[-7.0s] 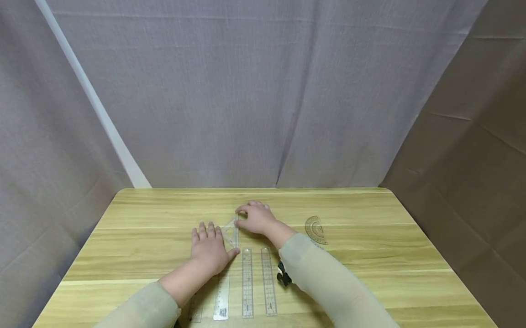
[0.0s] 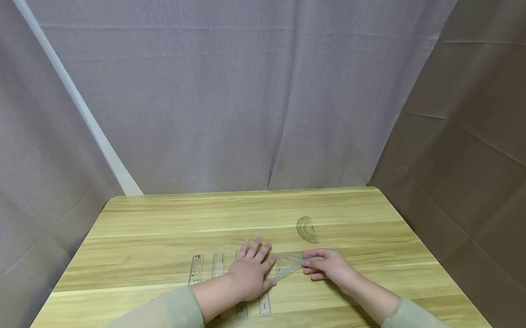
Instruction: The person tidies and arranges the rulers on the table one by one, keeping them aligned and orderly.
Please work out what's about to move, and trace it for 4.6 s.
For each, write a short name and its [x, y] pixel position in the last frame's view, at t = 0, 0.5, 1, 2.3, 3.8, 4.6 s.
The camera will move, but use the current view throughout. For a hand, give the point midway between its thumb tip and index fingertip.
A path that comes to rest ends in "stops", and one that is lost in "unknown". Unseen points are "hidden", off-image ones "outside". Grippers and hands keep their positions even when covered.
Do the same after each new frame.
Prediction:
right hand: [312, 257] [314, 262] [317, 267] [320, 273] [314, 249] [317, 244]

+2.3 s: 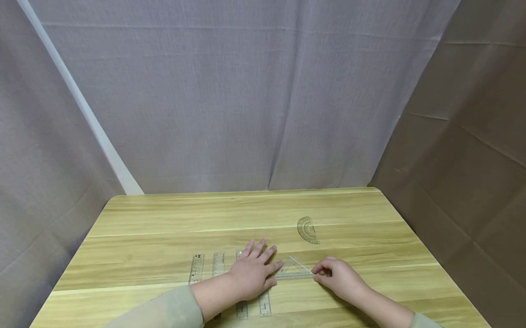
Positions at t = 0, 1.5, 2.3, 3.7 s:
right hand: [321, 274] [314, 249] [317, 245] [319, 222]

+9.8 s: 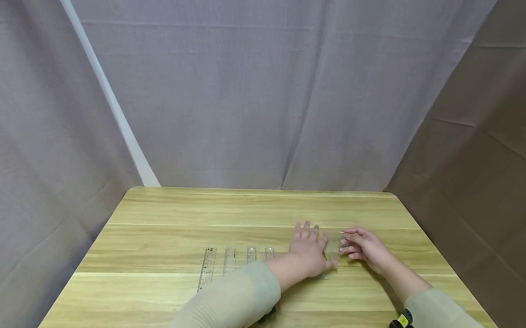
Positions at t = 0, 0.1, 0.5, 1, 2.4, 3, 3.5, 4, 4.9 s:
clear semicircular protractor: [334, 248] [336, 250] [340, 257] [342, 260] stops
left hand: [341, 248] [343, 250] [347, 259] [348, 262] [348, 264] unknown
right hand: [352, 232] [354, 235] [359, 244] [362, 248] [360, 258] [359, 260] [364, 259] stops

